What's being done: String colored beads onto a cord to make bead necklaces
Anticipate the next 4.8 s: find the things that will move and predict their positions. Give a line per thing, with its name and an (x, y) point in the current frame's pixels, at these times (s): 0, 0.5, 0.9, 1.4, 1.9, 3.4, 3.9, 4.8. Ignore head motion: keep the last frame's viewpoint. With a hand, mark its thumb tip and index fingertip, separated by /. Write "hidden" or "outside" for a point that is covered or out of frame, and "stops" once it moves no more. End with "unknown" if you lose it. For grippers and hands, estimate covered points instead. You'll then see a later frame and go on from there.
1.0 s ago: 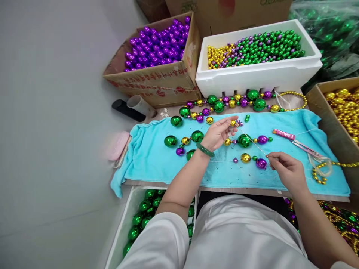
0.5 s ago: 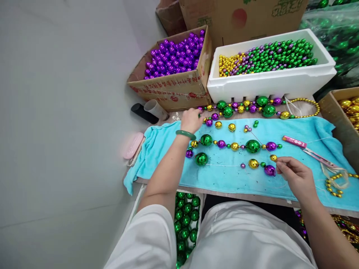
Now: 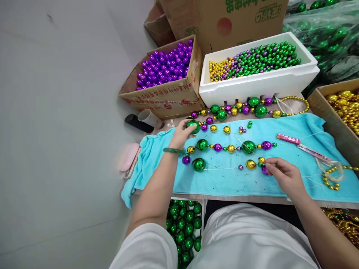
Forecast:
long thin beading needle: (250, 150) (245, 152) (248, 153) (251, 154) (256, 157) (262, 142) (260, 141) (284, 133)
large green bead: (192, 127) (222, 134) (229, 137) (239, 141) (252, 150) (270, 145) (268, 146) (284, 158)
small gold bead: (261, 160) (258, 163) (260, 163) (261, 163) (262, 162) (275, 156) (273, 157) hidden
small light purple bead: (241, 129) (241, 129) (241, 129) (241, 129) (241, 129) (247, 123) (245, 124) (284, 154)
left hand: (196, 125)/(194, 124) (213, 127)/(226, 131) (222, 133)/(226, 131) (233, 140)/(236, 132) (251, 156)/(249, 141) (244, 123)/(251, 120) (242, 124)/(249, 121) (287, 132)/(290, 135)
right hand: (266, 165)/(264, 166) (263, 168)/(260, 169) (265, 168)/(262, 168) (268, 167)/(265, 168) (267, 166)/(264, 167) (280, 160)/(278, 162) (278, 160)/(277, 163) (289, 158)/(286, 150)

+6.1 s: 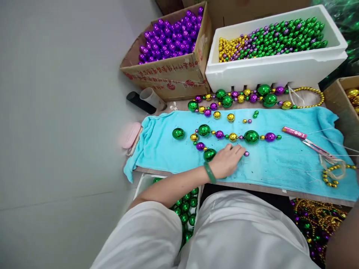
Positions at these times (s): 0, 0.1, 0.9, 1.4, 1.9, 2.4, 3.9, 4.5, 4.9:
long thin beading needle: hidden hidden hidden (250, 143) (251, 143) (253, 144) (276, 127) (271, 126) (270, 128)
medium gold bead: (217, 115) (217, 115) (220, 108) (232, 115) (234, 115) (239, 118) (284, 143) (280, 143) (279, 145)
small green bead: (255, 116) (255, 116) (255, 116) (255, 116) (255, 116) (255, 116) (255, 113) (260, 102) (260, 103)
left hand: (235, 160)/(245, 153) (223, 155)/(231, 151) (224, 112)/(224, 107) (230, 111)/(230, 112) (232, 112)/(230, 113) (246, 121)/(236, 116) (254, 117)/(257, 112) (259, 102)/(266, 99) (259, 102)/(265, 101)

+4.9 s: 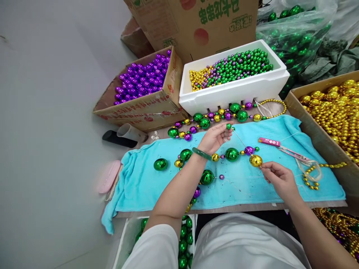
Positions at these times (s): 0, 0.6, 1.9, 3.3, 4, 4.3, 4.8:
long thin beading needle: (245, 145) (245, 144) (237, 156) (242, 148) (240, 150) (241, 151) (254, 142)
medium gold bead: (256, 161) (258, 160) (250, 167) (254, 161) (252, 163) (253, 167) (248, 172)
small green bead: (229, 126) (252, 152) (241, 160) (248, 153) (245, 155) (247, 160) (248, 160)
medium purple bead: (188, 137) (188, 137) (216, 135) (241, 145) (238, 148) (242, 152) (249, 161)
small gold bead: (224, 139) (224, 139) (224, 139) (225, 133) (227, 135) (237, 143) (254, 161)
left hand: (227, 126)/(232, 124) (213, 137)/(213, 134) (212, 133)/(217, 133) (225, 134)/(227, 132) (227, 135)/(228, 132) (236, 141)/(234, 143) (257, 145)/(258, 146)
right hand: (262, 169)/(261, 170) (263, 168)/(262, 169) (256, 176)/(255, 178) (260, 168)/(259, 170) (259, 171)/(258, 172) (255, 172)/(257, 170) (264, 166)/(260, 159)

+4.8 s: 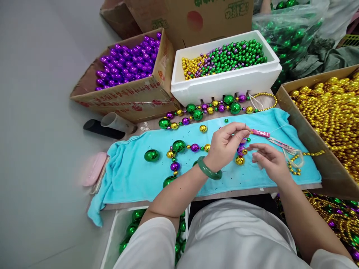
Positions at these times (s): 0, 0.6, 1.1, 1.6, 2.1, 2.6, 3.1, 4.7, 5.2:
long thin beading needle: (246, 129) (256, 132) (277, 128) (278, 132) (271, 137) (273, 137) (275, 135) hidden hidden
partly strung bead necklace: (179, 146) (179, 146) (179, 146) (179, 146) (179, 146) (179, 146) (179, 146) (180, 146) (188, 156)
medium gold bead: (240, 161) (233, 154) (233, 154) (233, 154) (233, 154) (233, 154) (233, 154) hidden hidden
medium purple bead: (241, 150) (250, 152) (250, 152) (250, 152) (250, 152) (250, 152) hidden hidden hidden
small gold bead: (245, 151) (265, 173) (265, 173) (265, 173) (265, 173) (269, 166) (274, 157) hidden hidden
left hand: (248, 132)/(250, 133) (242, 130)/(246, 124) (258, 170)/(257, 170) (267, 179)/(262, 175) (265, 170)/(263, 170) (267, 173)/(267, 174) (275, 163)/(273, 164) (212, 195)/(218, 190) (178, 186)/(184, 186)
right hand: (254, 153)/(251, 147) (258, 150)/(259, 151) (281, 153)/(282, 154) (285, 159)/(286, 160) (279, 160)/(279, 161) (281, 161)/(281, 162) (280, 160)/(278, 160) unknown

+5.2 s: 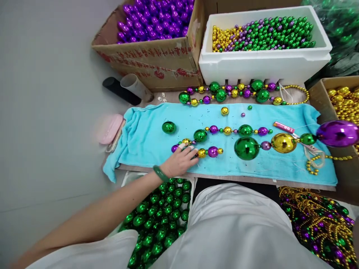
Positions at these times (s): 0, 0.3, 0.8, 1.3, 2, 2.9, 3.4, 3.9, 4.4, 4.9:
long thin beading needle: hidden hidden (245, 126) (243, 130) hidden (241, 134) (243, 137) stops
partly strung bead necklace: (200, 136) (196, 128) (197, 123) (198, 126) stops
large green bead: hidden hidden (265, 158) (248, 165) stops
medium purple bead: hidden hidden (253, 137) (247, 148) (250, 149) (236, 167) stops
small gold bead: hidden hidden hidden hidden (254, 152) (242, 153) hidden hidden hidden hidden
left hand: (193, 161)/(198, 161) (185, 145)/(189, 148) (247, 127)/(255, 117) (249, 131)/(250, 133) (251, 139)/(254, 137) (247, 139)/(250, 136) (248, 141)/(251, 139) stops

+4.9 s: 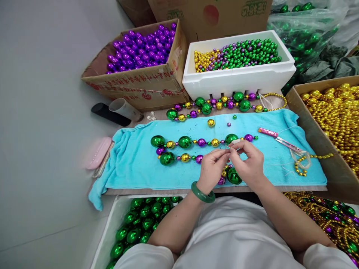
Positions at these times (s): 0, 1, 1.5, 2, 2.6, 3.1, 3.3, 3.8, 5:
long thin beading needle: (226, 149) (227, 149) hidden hidden (234, 149) (243, 140) (246, 139) (252, 136) (324, 95)
partly strung bead necklace: (185, 142) (185, 142) (185, 142) (185, 143) (189, 143) (189, 145) (189, 144) (191, 146) (194, 146)
large green bead: (234, 176) (234, 176) (234, 176) (234, 176) (234, 176) (234, 176) (234, 176) (234, 176) (263, 170)
medium gold bead: (225, 173) hidden hidden hidden hidden (237, 160) (235, 158) (238, 159) (278, 160)
medium purple bead: (222, 180) (222, 180) hidden hidden hidden (242, 150) (240, 148) (249, 154) (289, 153)
small gold bead: hidden hidden hidden hidden hidden (242, 144) (241, 146) hidden (294, 149)
left hand: (231, 153)/(235, 151) (232, 154)/(236, 153) (232, 154)/(237, 155) (235, 157)/(239, 158) (234, 152)/(239, 149) (241, 137)/(244, 137) (245, 138)/(244, 142) (255, 146)/(250, 147) (247, 179)/(243, 155)
right hand: (234, 151)/(231, 153) (235, 152)/(232, 154) (235, 152)/(233, 154) (236, 150)/(232, 150) (281, 130)/(280, 132) (256, 140)/(256, 141) (257, 139)/(258, 136) (257, 142)/(253, 138) (305, 125)/(308, 128)

